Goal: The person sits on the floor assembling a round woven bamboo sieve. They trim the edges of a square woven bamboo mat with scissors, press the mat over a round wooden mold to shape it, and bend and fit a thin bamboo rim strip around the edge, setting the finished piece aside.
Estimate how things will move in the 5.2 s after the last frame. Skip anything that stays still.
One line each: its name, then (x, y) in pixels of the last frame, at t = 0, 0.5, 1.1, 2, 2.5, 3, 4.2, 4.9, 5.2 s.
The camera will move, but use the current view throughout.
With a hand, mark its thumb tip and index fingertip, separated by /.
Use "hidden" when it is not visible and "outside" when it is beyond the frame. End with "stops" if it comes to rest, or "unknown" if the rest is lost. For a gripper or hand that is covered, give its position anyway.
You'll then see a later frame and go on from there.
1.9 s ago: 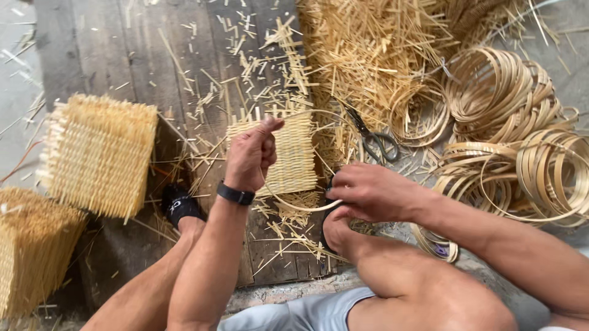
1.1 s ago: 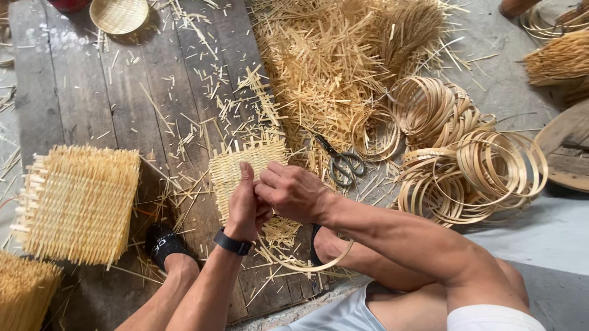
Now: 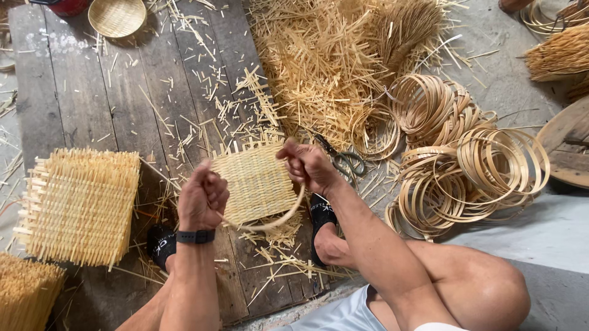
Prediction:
left hand: (207, 161)/(207, 176) (215, 162)/(215, 178) (210, 168)/(220, 171) (225, 190)/(222, 187) (225, 191)/(221, 190) (228, 191)/(223, 188) (245, 160)/(246, 161) (237, 159)/(238, 180) (250, 166)/(241, 167)
right hand: (291, 143)/(283, 161) (287, 138)/(296, 155) (277, 151)/(272, 150) (282, 167)/(281, 162) (280, 167)/(279, 163) (282, 166)/(282, 161) (250, 158)/(249, 157) (259, 154)/(268, 172) (280, 130)/(276, 140)

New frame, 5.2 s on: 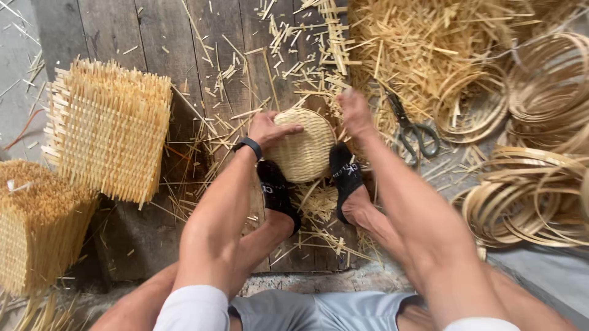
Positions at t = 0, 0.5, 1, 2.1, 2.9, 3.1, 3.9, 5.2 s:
woven bamboo mat: (303, 144) (305, 132) (304, 137) (302, 143) (308, 132) (312, 132) (318, 142) (314, 147)
round dark wooden mold: hidden (302, 130) (301, 140) (302, 143) (306, 131) (310, 130) (317, 142) (314, 148)
large metal scissors: (409, 127) (409, 127) (401, 138) (367, 145) (383, 162) (375, 163) (378, 133) (361, 137)
left hand: (299, 120)/(288, 117) (291, 159)/(298, 149) (322, 152)/(293, 113) (307, 172)/(319, 134) (326, 157)/(320, 121) (335, 148)/(316, 114) (327, 170)/(331, 135) (307, 178)/(333, 145)
right hand: (348, 82)/(337, 92) (416, 144)/(423, 141) (394, 161)/(399, 153) (350, 167)/(354, 166) (373, 175)/(388, 182) (370, 175)/(389, 169) (384, 142)/(403, 141) (366, 149)/(386, 137)

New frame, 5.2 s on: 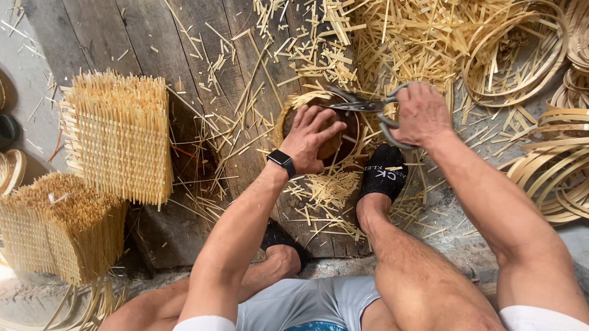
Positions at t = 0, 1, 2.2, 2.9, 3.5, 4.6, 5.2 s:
thin bamboo rim ring: hidden hidden hidden (323, 135) (333, 140) (328, 123) (320, 114)
woven bamboo mat: (322, 127) (320, 129) (322, 137) (323, 135) (333, 140) (328, 123) (320, 114)
round dark wooden mold: (322, 128) (321, 132) (322, 137) (322, 136) (332, 141) (328, 123) (331, 121)
large metal scissors: (377, 108) (371, 107) (363, 110) (419, 78) stops
left hand: (318, 161)/(343, 122) (322, 159)/(335, 113) (318, 167)/(348, 135) (302, 99)/(292, 98) (327, 99)/(321, 97) (312, 151)/(313, 150) (316, 134)/(306, 110)
right hand: (386, 120)/(409, 104) (394, 111)/(405, 107) (388, 115)/(398, 101) (381, 119)/(388, 109) (358, 127)/(362, 124) (353, 141)/(352, 147) (319, 138)/(341, 105)

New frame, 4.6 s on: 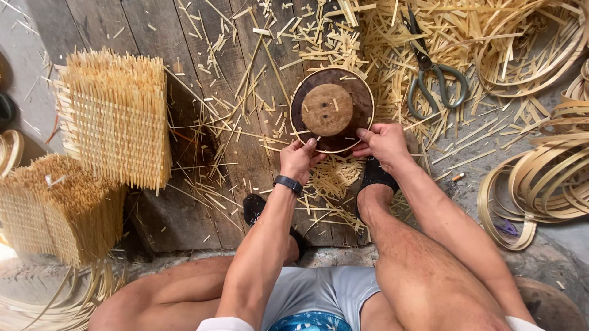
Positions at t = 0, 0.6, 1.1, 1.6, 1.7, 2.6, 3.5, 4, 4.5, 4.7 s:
thin bamboo rim ring: (332, 110) (324, 100) (284, 99) (246, 61) outside hidden hidden hidden hidden hidden
woven bamboo mat: (332, 110) (324, 100) (284, 99) (246, 61) outside hidden hidden hidden hidden hidden
round dark wooden mold: (331, 110) (336, 108) (346, 122) (391, 133) (390, 133) (314, 97) hidden hidden hidden hidden
woven bamboo mat: hidden hidden hidden hidden hidden (97, 111) (305, 105) (310, 115) (305, 108) (305, 108)
thin bamboo rim ring: hidden hidden hidden hidden hidden hidden hidden hidden (528, 54) (565, 47)
left hand: (314, 139)/(316, 138) (319, 121)/(309, 95) (240, 84)/(258, 81) (227, 92)/(231, 91) (196, 32)/(205, 30) (172, 125)/(123, 110) (304, 132)/(279, 106) (272, 123)/(256, 111) (224, 126)/(204, 117) (230, 110)/(217, 100)
right hand: (357, 130)/(355, 136) (322, 125)/(346, 91) (368, 126)/(354, 98) (416, 139)/(401, 119) (413, 141)/(402, 118) (348, 113)/(345, 118) (350, 105)/(354, 96) (373, 104)/(380, 100) (487, 96)/(488, 94) (513, 88)/(513, 86)

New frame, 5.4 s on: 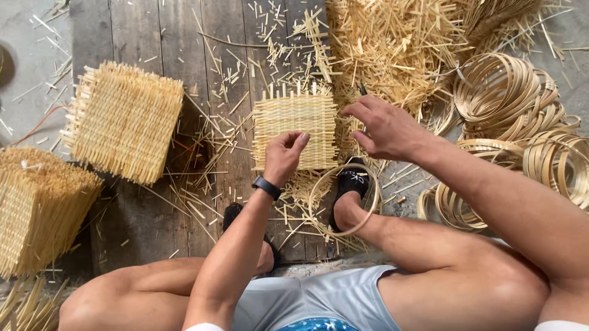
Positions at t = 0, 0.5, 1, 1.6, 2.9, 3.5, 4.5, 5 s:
thin bamboo rim ring: (343, 200) (328, 254) (331, 227) (343, 145) (345, 156) (298, 129) (297, 134) (295, 136)
left hand: (306, 138)/(304, 137) (332, 216)/(315, 220) (339, 213)/(338, 217) (293, 124)/(310, 124) (285, 76)/(302, 121) (261, 92)/(263, 107) (265, 129)/(263, 125) (264, 135)/(260, 132)
right hand: (357, 134)/(346, 111) (370, 207)/(356, 193) (364, 167)/(359, 157) (355, 100)/(359, 91) (306, 113)/(303, 108) (335, 86)/(325, 102) (328, 127)/(331, 122) (325, 130)/(326, 125)

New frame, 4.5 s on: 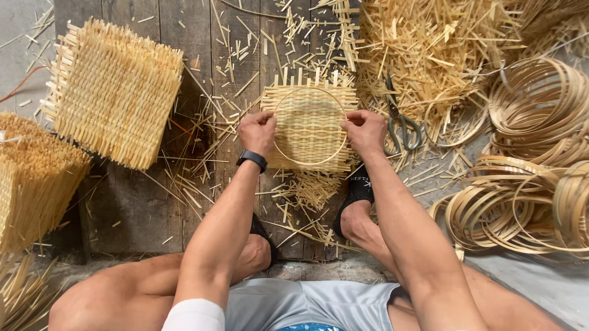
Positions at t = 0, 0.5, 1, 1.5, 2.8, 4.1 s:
large metal scissors: (396, 115) (396, 115) (396, 115) (396, 115) (396, 115) (402, 139)
woven bamboo mat: (309, 126) (309, 126) (309, 126) (309, 126) (308, 136) (309, 139)
left hand: (274, 116)/(272, 111) (272, 122)/(268, 117) (273, 126)/(269, 122) (274, 127)/(270, 123) (307, 100)/(306, 101) (325, 153)/(318, 120)
right hand: (345, 122)/(349, 117) (340, 125)/(342, 118) (339, 127)/(342, 124) (342, 123)/(346, 119) (318, 103)/(316, 112) (371, 172)/(381, 166)

